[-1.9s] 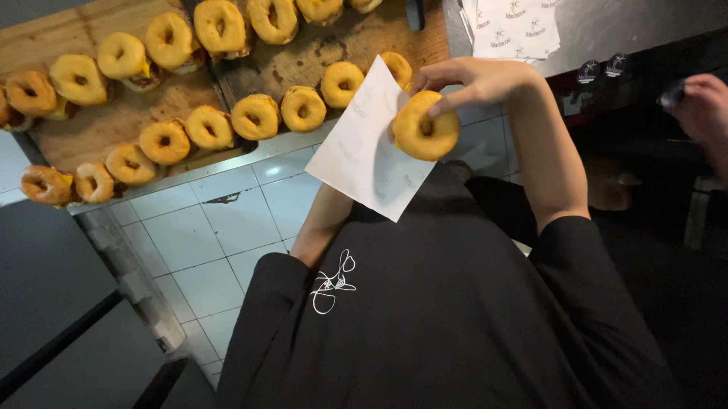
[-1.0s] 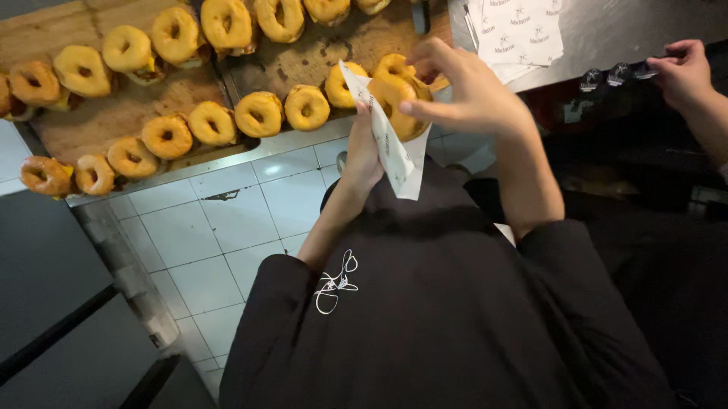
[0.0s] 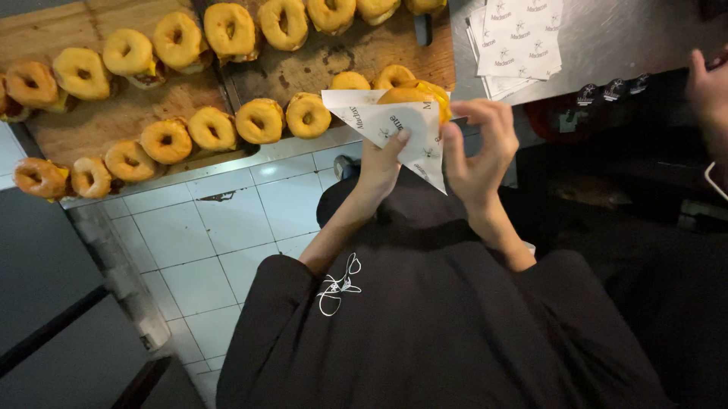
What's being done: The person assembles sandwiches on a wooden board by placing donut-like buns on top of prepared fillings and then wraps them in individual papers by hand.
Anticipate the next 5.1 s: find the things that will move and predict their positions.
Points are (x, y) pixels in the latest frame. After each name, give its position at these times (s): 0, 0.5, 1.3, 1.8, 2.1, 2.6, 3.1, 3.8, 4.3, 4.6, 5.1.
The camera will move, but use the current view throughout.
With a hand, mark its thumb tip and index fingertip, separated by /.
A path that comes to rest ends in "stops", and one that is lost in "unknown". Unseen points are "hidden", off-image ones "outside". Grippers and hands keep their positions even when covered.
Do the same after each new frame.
donut sandwich with cheese: (416, 100) (419, 107) (418, 98) (424, 85) (423, 82) (416, 79) (419, 65) (412, 37) (430, 24) (451, 16) (464, 29)
white printed wrapping paper: (400, 130) (400, 130) (399, 122) (406, 109) (408, 106) (408, 105) (404, 92) (399, 65) (415, 55) (430, 43) (448, 46)
left hand: (406, 132)/(403, 114) (404, 137)/(405, 120) (410, 126)/(411, 105) (417, 114)/(415, 95) (418, 116)/(415, 86) (410, 105)/(405, 74) (407, 91)/(410, 70) (397, 59)/(399, 40) (405, 35)/(409, 22) (425, 28)/(436, 19) (441, 35)/(456, 31)
right hand: (440, 124)/(453, 114) (439, 137)/(452, 98) (427, 134)/(445, 89) (436, 112)/(455, 71) (437, 113)/(453, 73) (446, 102)/(456, 60) (439, 96)/(459, 50) (424, 117)/(435, 102) (462, 111)/(479, 72) (449, 97)/(427, 91) (429, 108)/(421, 102)

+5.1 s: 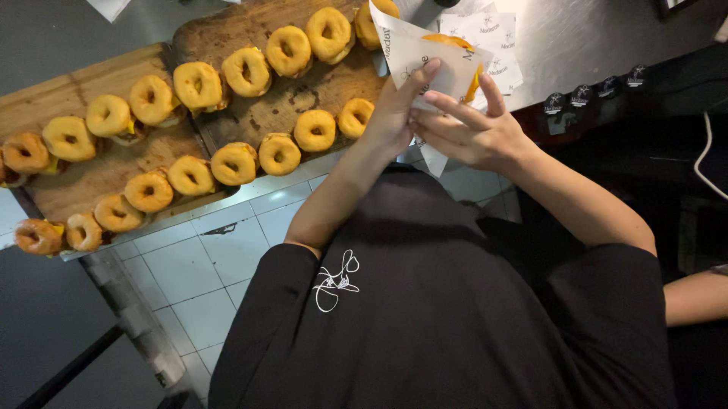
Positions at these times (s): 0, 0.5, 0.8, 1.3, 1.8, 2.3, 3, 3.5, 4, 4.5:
donut sandwich with cheese: (452, 59) (458, 57) (461, 66) (461, 78) (455, 86) (455, 89) (462, 94) (468, 93) (465, 97) (460, 103)
white printed wrapping paper: (438, 75) (442, 83) (446, 93) (439, 107) (439, 114) (446, 119) (459, 121) (466, 120) (461, 121) (455, 127)
left hand: (430, 67)/(445, 61) (444, 81)/(450, 69) (439, 94)/(448, 84) (456, 115)/(452, 86) (421, 115)/(422, 89) (411, 104)/(417, 87) (440, 126)/(445, 105) (446, 123)/(453, 112) (446, 132)/(447, 109) (433, 123)/(392, 74)
right hand: (425, 133)/(417, 128) (435, 120)/(475, 92) (445, 116)/(457, 78) (470, 110)/(466, 77) (463, 121)/(459, 83) (465, 122)/(447, 85) (469, 126)/(459, 100) (476, 123)/(467, 100) (465, 125)/(461, 108) (462, 134)/(459, 116)

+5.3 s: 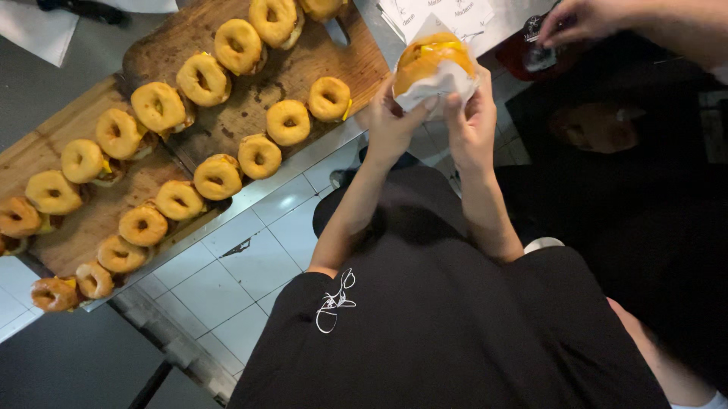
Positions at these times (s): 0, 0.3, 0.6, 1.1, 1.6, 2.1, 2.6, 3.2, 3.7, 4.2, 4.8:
donut sandwich with cheese: (433, 66) (419, 60) (415, 66) (421, 57) (437, 27) (424, 20) (443, 24) (428, 37) (435, 64) (432, 54) (439, 44)
white printed wrapping paper: (438, 89) (426, 85) (427, 84) (435, 74) (452, 43) (437, 43) (452, 50) (434, 62) (439, 88) (437, 78) (447, 68)
round black logo sticker: hidden outside outside outside outside outside outside outside (544, 34) (533, 52) (516, 73)
left hand: (436, 102)/(425, 70) (421, 94)/(411, 71) (420, 98)/(405, 74) (433, 85)/(403, 53) (448, 66)/(425, 31) (433, 56)/(422, 39) (448, 67)/(439, 46) (435, 69)/(428, 51) (441, 94)/(430, 77) (439, 85)/(427, 65) (448, 76)/(433, 53)
right hand: (450, 95)/(458, 57) (456, 98)/(463, 93) (427, 97)/(433, 89) (433, 83)/(444, 81) (459, 53)/(462, 54) (479, 42)/(487, 31) (463, 62)/(495, 21) (514, 58)/(511, 54) (543, 40)/(535, 47) (545, 39)/(542, 42) (483, 92)/(486, 89)

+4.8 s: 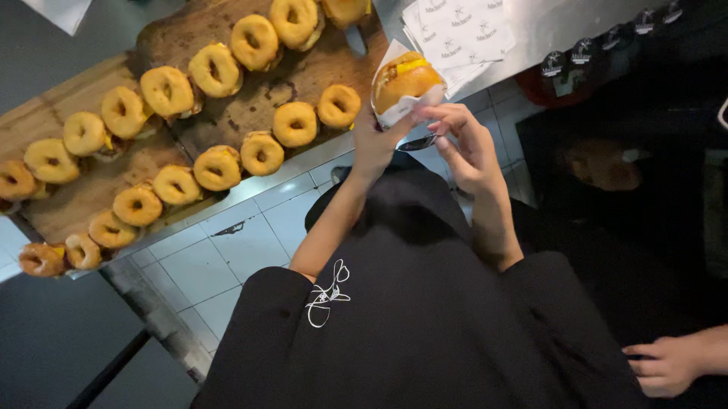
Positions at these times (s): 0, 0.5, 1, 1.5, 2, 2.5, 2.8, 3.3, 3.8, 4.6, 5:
donut sandwich with cheese: (407, 82) (386, 87) (350, 79) (339, 85) (355, 94) (343, 82) (351, 85) (411, 89) (479, 76) (489, 48) (499, 27)
white printed wrapping paper: (409, 107) (389, 116) (361, 106) (351, 111) (377, 108) (359, 98) (361, 103) (416, 110) (479, 100) (486, 65) (486, 43)
round black logo sticker: (417, 143) (393, 145) (374, 113) (364, 108) (374, 126) (363, 111) (364, 119) (410, 118) (448, 94) (484, 70) (487, 49)
left hand: (413, 113)/(402, 89) (403, 116)/(389, 88) (381, 111)/(363, 92) (375, 113)/(357, 97) (383, 126)/(359, 94) (378, 113)/(366, 93) (380, 113)/(376, 96) (424, 126)/(410, 78) (457, 126)/(448, 82) (450, 132)/(444, 116) (452, 128)/(447, 112)
right hand: (437, 136)/(440, 134) (428, 133)/(418, 114) (411, 113)/(403, 109) (398, 106)/(393, 102) (397, 109)/(396, 97) (386, 112)/(409, 86) (405, 101)/(437, 51) (427, 118)/(469, 52) (467, 119)/(507, 46) (479, 82)/(510, 22) (483, 61)/(518, 17)

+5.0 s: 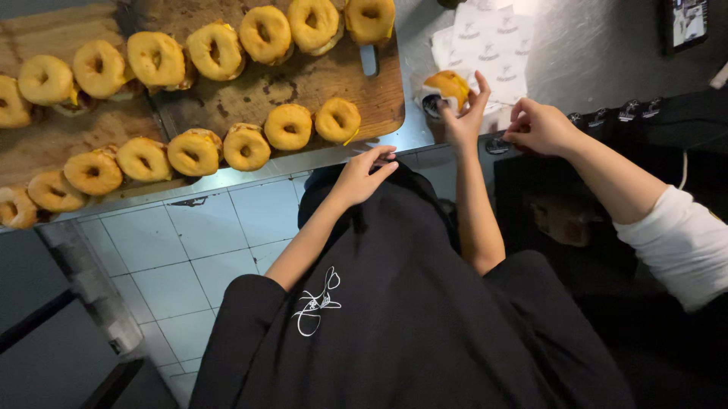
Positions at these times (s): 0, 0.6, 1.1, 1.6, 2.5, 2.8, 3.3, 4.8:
donut sandwich with cheese: (446, 89) (426, 76) (422, 69) stops
white printed wrapping paper: (433, 100) (427, 87) (425, 79) stops
round black logo sticker: (433, 106) (428, 93) (429, 86) stops
donut sandwich with cheese: (338, 119) (338, 119) (338, 119) (343, 115) (356, 121) (446, 131) (509, 133) (541, 147)
left hand: (394, 166)/(393, 148) (391, 166)/(390, 149) (377, 166)/(376, 161) (352, 160)/(352, 164) (338, 153)/(346, 149) (427, 77)/(433, 70) (448, 55)/(436, 25) (454, 47)/(454, 32)
right hand: (439, 105)/(477, 73) (429, 88)/(460, 39) (399, 106)/(406, 96) (353, 121)/(371, 110) (371, 126)/(379, 109) (453, 147)/(453, 119) (505, 156)/(510, 127) (528, 173)/(535, 145)

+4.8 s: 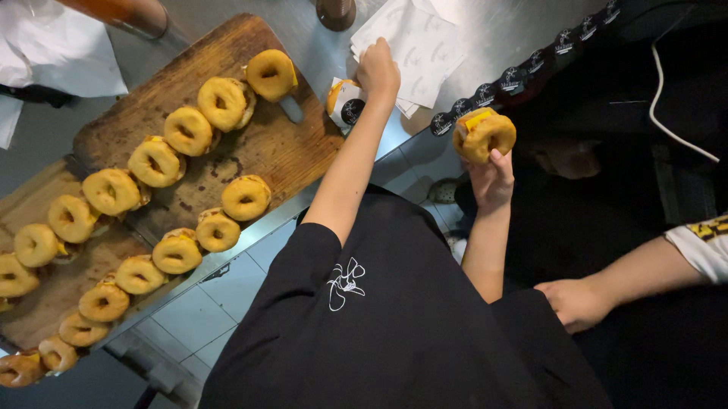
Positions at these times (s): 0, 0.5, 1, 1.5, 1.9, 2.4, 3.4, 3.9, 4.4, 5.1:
donut sandwich with cheese: (485, 135) (489, 126) (435, 134) (467, 114) (506, 125) (524, 133) (440, 146) (399, 166) (389, 178) (406, 211)
white printed wrapping paper: (419, 51) (395, 82) (357, 133) (383, 139) (412, 133) (439, 66) (387, 153) (348, 173) (356, 207) (366, 204)
left hand: (388, 62)/(382, 50) (384, 116)/(380, 109) (366, 166)/(360, 161) (346, 164)/(352, 153) (369, 146)/(369, 139) (415, 41)/(403, 46) (356, 156)/(377, 133) (323, 165)/(348, 141) (371, 187)/(372, 157) (360, 189)/(384, 171)
right hand: (496, 154)/(494, 123) (506, 144)/(498, 102) (461, 138)/(443, 101) (491, 117)/(471, 94) (529, 135)/(519, 95) (539, 145)/(537, 110) (466, 148)/(446, 112) (429, 156)/(405, 127) (405, 156)/(391, 142) (429, 206)/(419, 158)

